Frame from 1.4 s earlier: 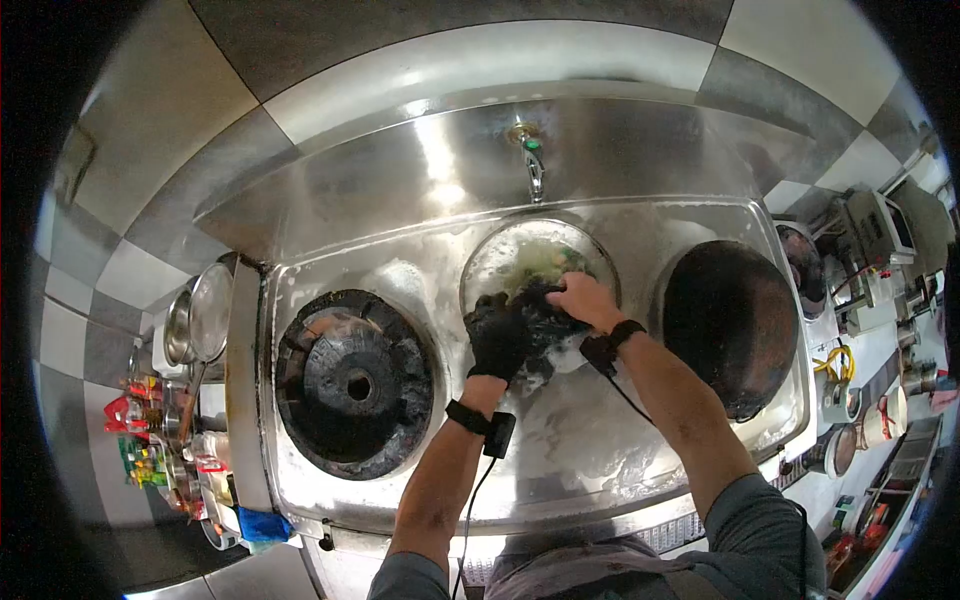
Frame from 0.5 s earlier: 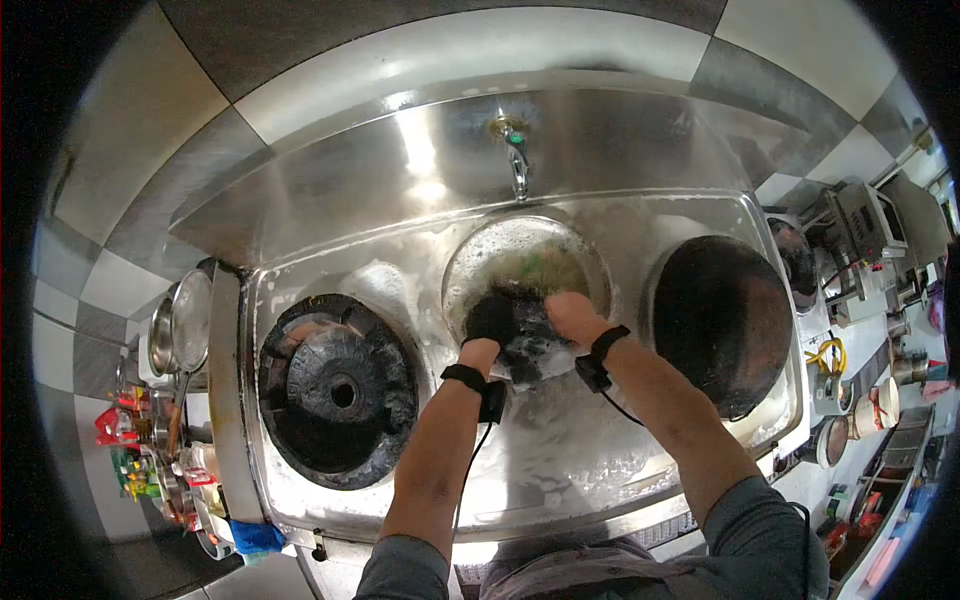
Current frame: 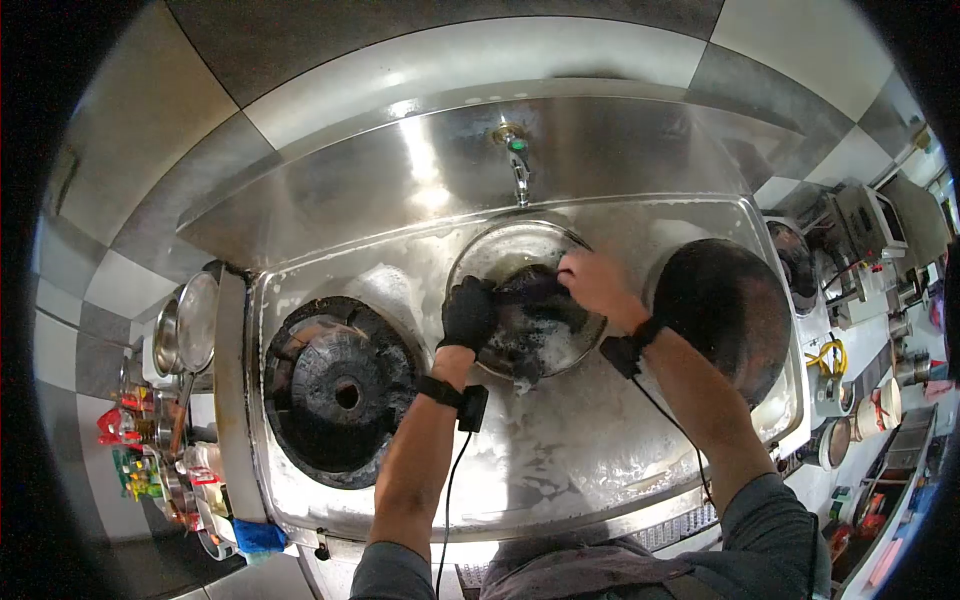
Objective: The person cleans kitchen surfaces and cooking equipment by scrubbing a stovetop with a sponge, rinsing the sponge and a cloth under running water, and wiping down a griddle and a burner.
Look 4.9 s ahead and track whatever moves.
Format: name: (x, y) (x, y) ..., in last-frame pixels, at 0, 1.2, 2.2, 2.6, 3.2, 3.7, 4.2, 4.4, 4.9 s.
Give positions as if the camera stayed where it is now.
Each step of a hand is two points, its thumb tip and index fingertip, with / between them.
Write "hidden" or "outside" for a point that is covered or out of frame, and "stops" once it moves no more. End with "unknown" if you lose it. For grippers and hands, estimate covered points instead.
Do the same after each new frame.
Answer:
purple cloth: (534, 300) (590, 377) (621, 407) (631, 417) (589, 533) hidden hidden hidden (680, 488)
left hand: (493, 298)/(488, 291) (592, 369)/(600, 359) (630, 409)/(624, 401) (621, 421)/(623, 411) (595, 498)/(603, 498) (629, 502)/(636, 498) (663, 478)/(660, 467) (664, 465)/(661, 451) (680, 486)/(678, 476)
right hand: (564, 276)/(563, 272) (589, 340)/(579, 325) (647, 404)/(645, 391) (649, 437)/(646, 414) (641, 540)/(634, 537) (662, 527)/(662, 520) (685, 486)/(690, 478) (690, 486)/(690, 477) (675, 503)/(677, 499)

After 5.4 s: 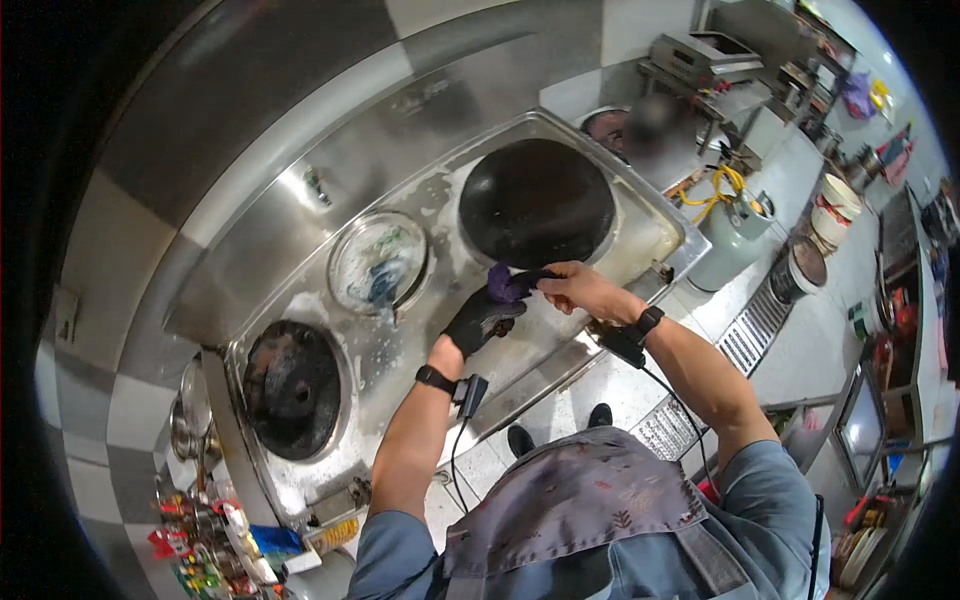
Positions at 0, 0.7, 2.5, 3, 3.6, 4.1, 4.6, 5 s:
purple cloth: (510, 282) (720, 221) (840, 199) (838, 160) (803, 91) (764, 54) (741, 59) (742, 68)
left hand: (521, 308)/(524, 295) (698, 193)/(713, 192) (839, 191)/(838, 184) (827, 144)/(824, 145) (767, 71)/(761, 68) (721, 49)/(712, 43) (724, 47)/(714, 44) (717, 41)/(711, 41)
right hand: (539, 290)/(544, 294) (758, 267)/(751, 250) (829, 191)/(826, 190) (834, 157)/(831, 152) (796, 87)/(798, 87) (757, 51)/(756, 43) (735, 55)/(731, 51) (741, 66)/(733, 61)

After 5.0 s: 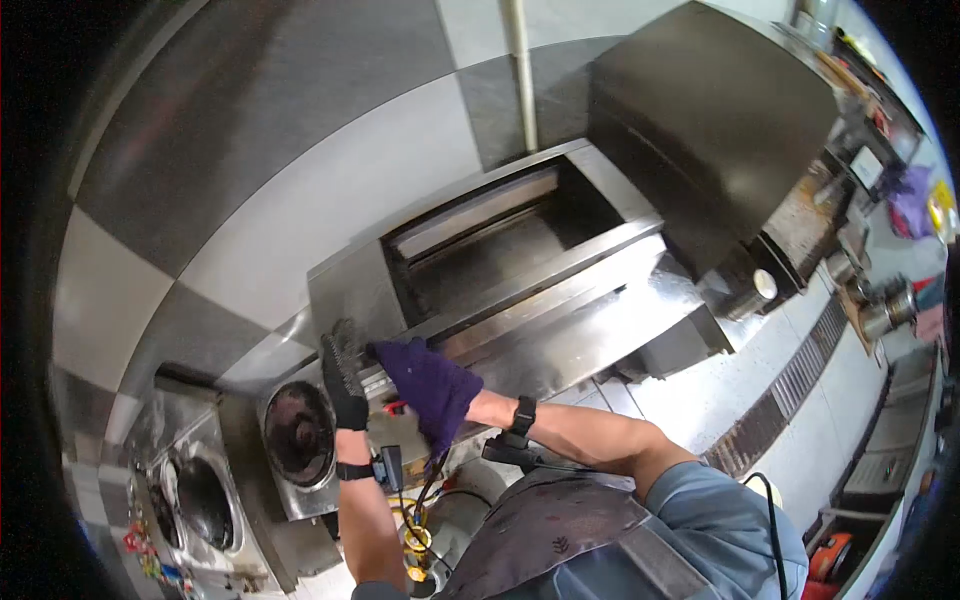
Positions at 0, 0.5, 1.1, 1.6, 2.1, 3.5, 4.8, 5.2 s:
purple cloth: (430, 388) (694, 211) (597, 181) (526, 170) (374, 249) (340, 299) (328, 356) (341, 264)
left hand: (334, 341)/(344, 321) (496, 306)/(478, 285) (571, 266)/(543, 256) (572, 273)/(542, 257) (559, 279)/(538, 263) (555, 289)/(534, 266) (370, 413)/(355, 404) (355, 414)/(351, 415)
right hand: (426, 386)/(413, 366) (653, 221)/(661, 190) (589, 186)/(583, 149) (498, 179)/(493, 151) (361, 259)/(344, 232) (353, 315)/(312, 319) (345, 373)/(326, 372) (358, 259)/(346, 254)

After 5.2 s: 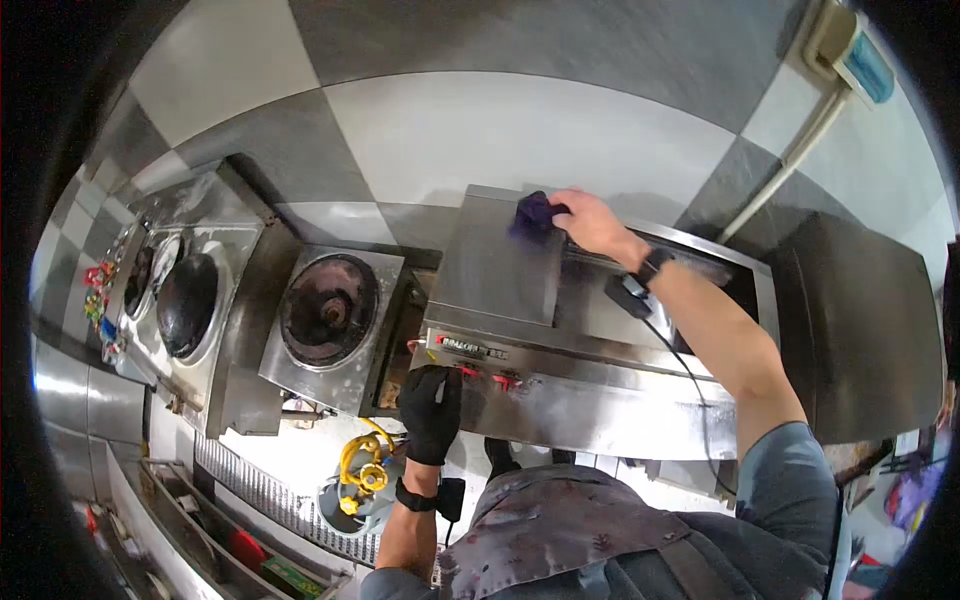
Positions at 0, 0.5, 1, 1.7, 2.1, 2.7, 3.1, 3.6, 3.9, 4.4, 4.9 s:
purple cloth: (535, 216) (651, 321) (725, 329) (775, 357) (621, 345) (668, 432) (662, 426) (673, 424) (688, 348) (668, 295) (623, 319)
left hand: (453, 376)/(449, 374) (546, 349)/(543, 344) (600, 346)/(596, 342) (615, 363)/(620, 337) (615, 325)/(621, 306) (597, 413)/(609, 405) (604, 393)/(617, 381) (602, 377)/(616, 368) (612, 367)/(620, 362) (624, 394)/(641, 380) (623, 395)/(640, 382)
right hand: (556, 226)/(546, 211) (670, 318)/(660, 299) (732, 290)/(727, 278) (756, 386)/(759, 366) (612, 397)/(612, 369) (684, 434)/(681, 423) (678, 424)/(678, 413) (690, 405)/(696, 394) (659, 382)/(667, 365) (650, 304)/(669, 286) (589, 318)/(593, 291)

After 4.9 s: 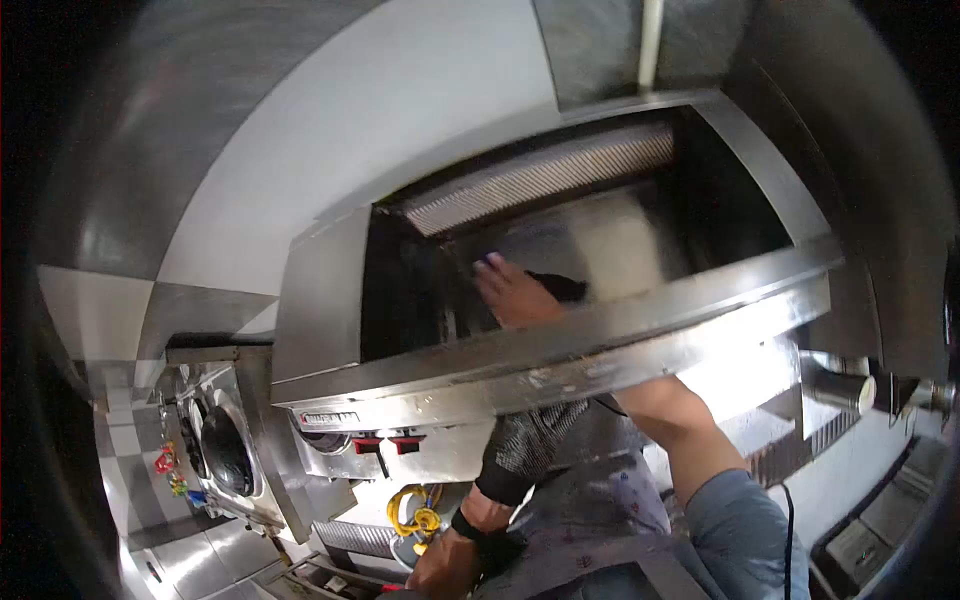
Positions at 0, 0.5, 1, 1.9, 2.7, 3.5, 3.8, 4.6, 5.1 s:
purple cloth: (546, 286) (586, 424) (652, 371) (763, 364) (672, 463) (794, 345) (775, 241) (743, 209) (791, 363)
left hand: (557, 421)/(577, 393) (555, 418)/(572, 385) (562, 406)/(563, 370) (545, 408)/(546, 381) (544, 424)/(551, 389) (505, 404)/(535, 378) (513, 406)/(548, 373) (510, 415)/(558, 375) (499, 401)/(546, 376)
right hand: (499, 311)/(483, 279) (568, 473)/(546, 459) (594, 407)/(591, 382) (727, 353)/(730, 329) (688, 476)/(687, 457) (788, 380)/(797, 354) (784, 259)/(778, 238) (757, 237)/(742, 216) (796, 387)/(789, 380)

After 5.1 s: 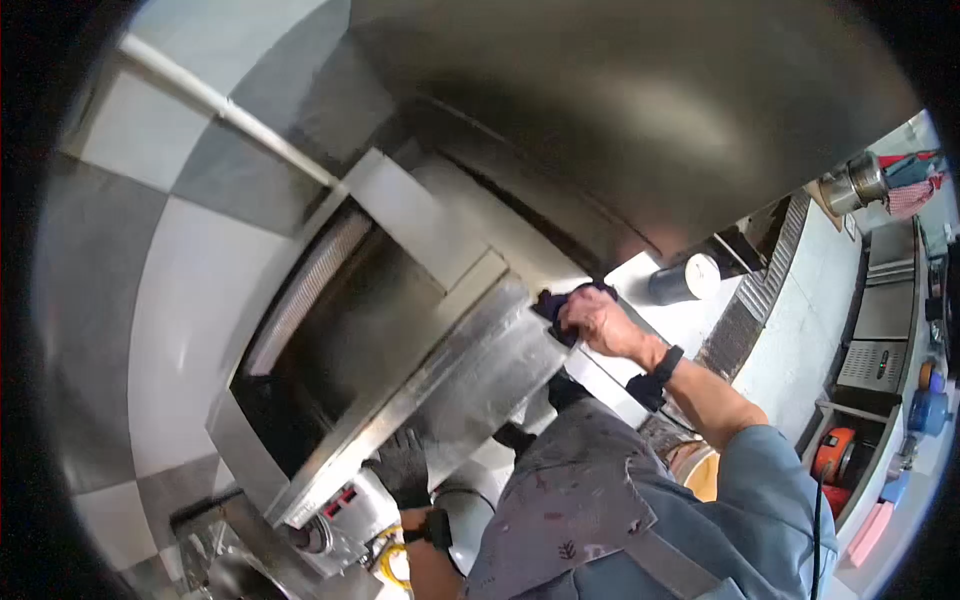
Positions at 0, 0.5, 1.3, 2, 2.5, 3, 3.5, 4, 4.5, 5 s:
purple cloth: (562, 310) (514, 375) (536, 345) (424, 466) (383, 496) (332, 537) (368, 523) (377, 491) (393, 439) (492, 322)
left hand: (359, 455)/(377, 424) (457, 464)/(465, 444) (436, 502)/(435, 493) (457, 529)/(453, 524) (416, 538)/(419, 530) (393, 581)/(392, 577) (361, 564)/(362, 559) (280, 526)/(274, 518) (306, 496)/(298, 489) (305, 490)/(293, 482)
right hand: (586, 326)/(569, 327) (509, 400)/(492, 376) (532, 369)/(521, 348) (452, 493)/(443, 493) (399, 525)/(376, 516) (353, 564)/(347, 563) (391, 538)/(378, 538) (322, 532)/(307, 525) (408, 425)/(397, 416) (502, 315)/(515, 297)

